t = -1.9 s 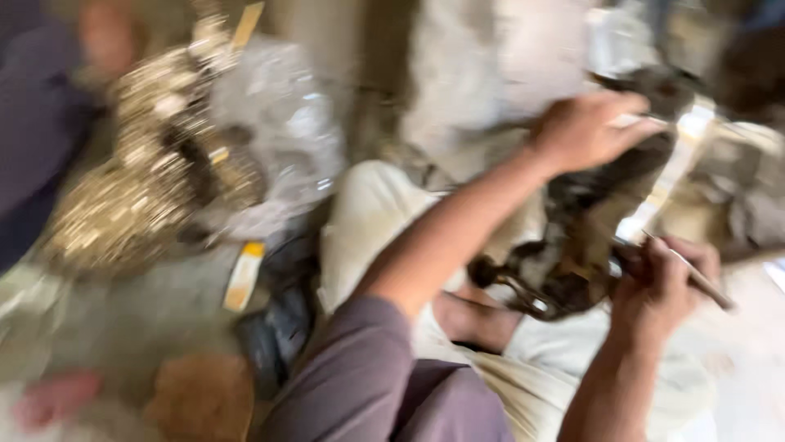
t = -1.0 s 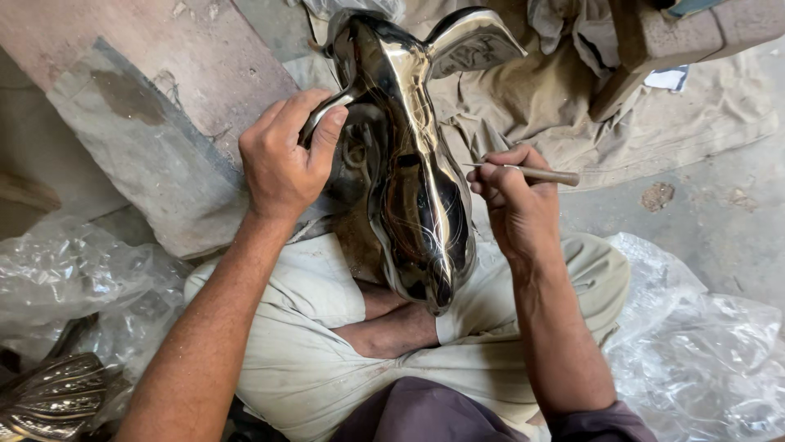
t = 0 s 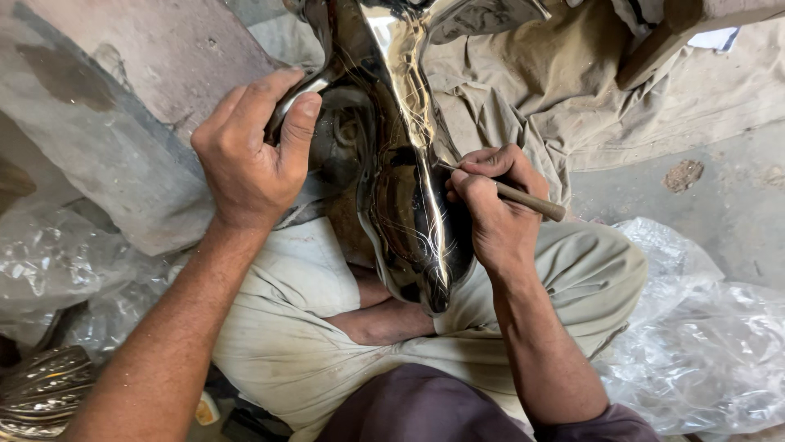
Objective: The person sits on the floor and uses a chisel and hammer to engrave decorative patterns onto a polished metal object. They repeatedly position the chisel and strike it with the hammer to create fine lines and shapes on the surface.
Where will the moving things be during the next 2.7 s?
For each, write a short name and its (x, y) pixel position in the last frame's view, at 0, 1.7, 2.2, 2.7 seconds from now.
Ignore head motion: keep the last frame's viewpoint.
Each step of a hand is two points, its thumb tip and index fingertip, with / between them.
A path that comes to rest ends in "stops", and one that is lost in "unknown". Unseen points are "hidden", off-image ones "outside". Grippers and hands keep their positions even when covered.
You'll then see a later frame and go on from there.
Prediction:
thin engraving chisel with wooden handle: (505, 192) (505, 222) hidden hidden
polished dark metal animal figure: (402, 138) hidden hidden (419, 202)
right hand: (466, 175)/(472, 173) (461, 230)/(471, 228) unknown

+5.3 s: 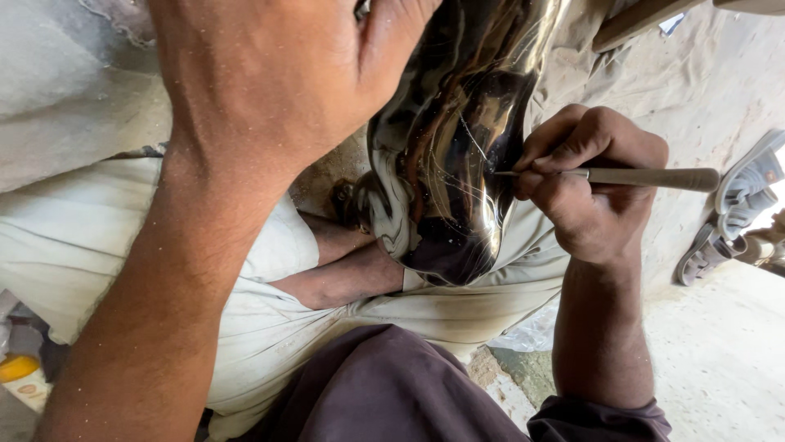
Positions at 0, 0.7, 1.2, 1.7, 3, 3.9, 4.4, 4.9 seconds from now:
thin engraving chisel with wooden handle: (613, 177) (604, 203) (621, 152) (617, 167) (600, 162) (611, 170) (602, 186) (601, 170)
polished dark metal animal figure: (485, 80) (515, 69) (574, 57) (555, 64) (562, 59) (548, 69) (539, 69) (511, 86)
left hand: outside/(347, 22) outside outside outside outside outside outside (445, 3)/outside
right hand: (551, 160)/(555, 169) (541, 193)/(554, 198) (579, 133)/(592, 133) (586, 132)/(592, 136) (555, 140)/(572, 145) (551, 158)/(569, 163) (539, 172)/(559, 176) (544, 161)/(553, 153)

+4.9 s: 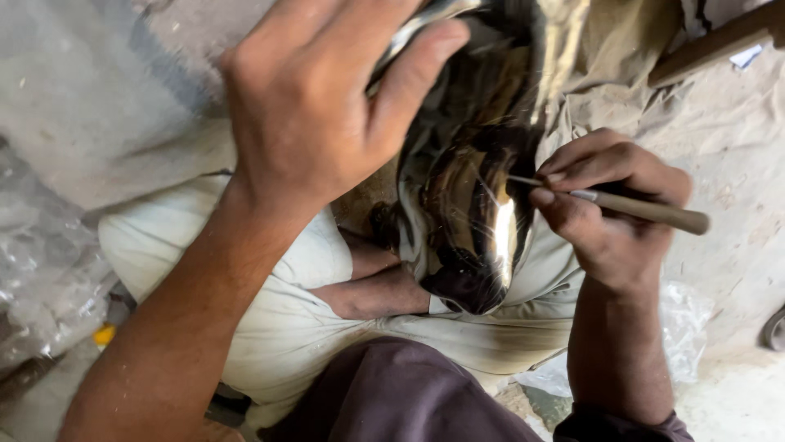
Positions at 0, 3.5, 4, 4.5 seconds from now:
polished dark metal animal figure: (491, 123) hidden hidden (462, 155)

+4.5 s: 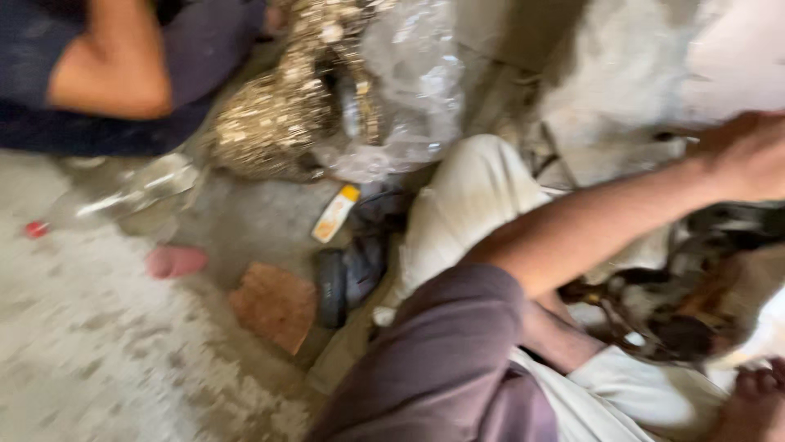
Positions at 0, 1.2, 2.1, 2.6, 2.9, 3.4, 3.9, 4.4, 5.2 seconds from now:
polished dark metal animal figure: (736, 270) outside hidden hidden hidden outside outside outside outside
right hand: (743, 376)/(750, 374) outside unknown

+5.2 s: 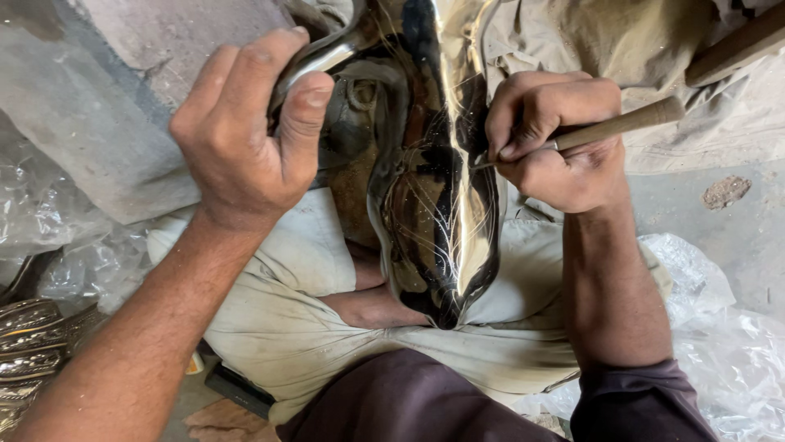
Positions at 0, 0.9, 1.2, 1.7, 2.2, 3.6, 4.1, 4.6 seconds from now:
thin engraving chisel with wooden handle: (581, 136) (531, 197) (520, 205) (474, 233) (513, 220) (509, 253) (573, 170) (578, 166)
polished dark metal animal figure: (439, 133) (415, 137) (405, 135) (388, 141) (397, 143) (418, 162) (427, 160) (435, 158)
left hand: (322, 87)/(304, 45) (309, 94)/(286, 41) (303, 93)/(280, 37) (296, 96)/(275, 29) (301, 102)/(280, 29) (311, 115)/(298, 130) unknown
right hand: (513, 155)/(532, 159) (492, 152)/(506, 163) (478, 159)/(494, 176) (435, 184)/(451, 195) (468, 176)/(484, 184) (468, 187)/(480, 213) (512, 158)/(525, 152) (515, 142)/(520, 151)

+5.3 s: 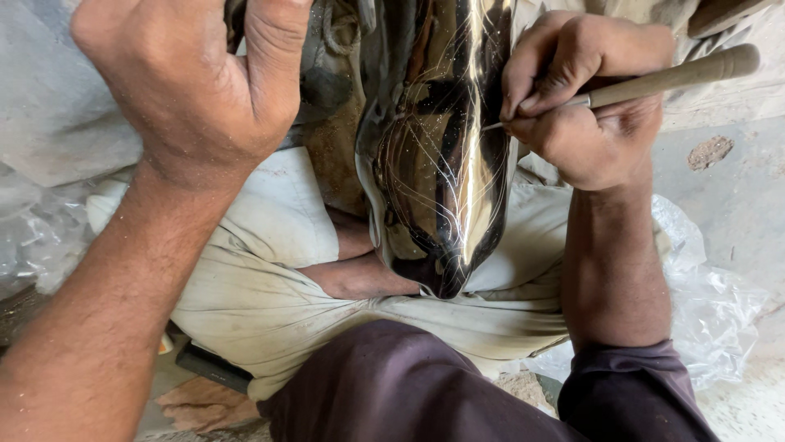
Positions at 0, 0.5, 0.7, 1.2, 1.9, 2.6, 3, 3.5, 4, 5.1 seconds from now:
thin engraving chisel with wooden handle: (623, 91) (662, 41) (668, 51) (677, 68) (648, 149) (639, 256) (448, 400) (194, 315) (225, 314) (438, 158)
polished dark metal animal figure: (442, 83) (438, 50) (438, 45) (438, 42) (442, 46) (441, 29) (451, 53) stops
left hand: outside outside outside outside outside outside (459, 441)/(466, 392) (232, 333)/(212, 306) (259, 339)/(240, 312) (478, 192)/(448, 159)
right hand: (531, 97)/(550, 103) (606, 39)/(622, 41) (613, 46)/(628, 52) (626, 52)/(643, 50) (594, 137)/(604, 130) (629, 231)/(600, 196) (445, 389)/(458, 374) (564, 269)/(556, 277) (503, 219)/(507, 218) (680, 327)/(774, 295)

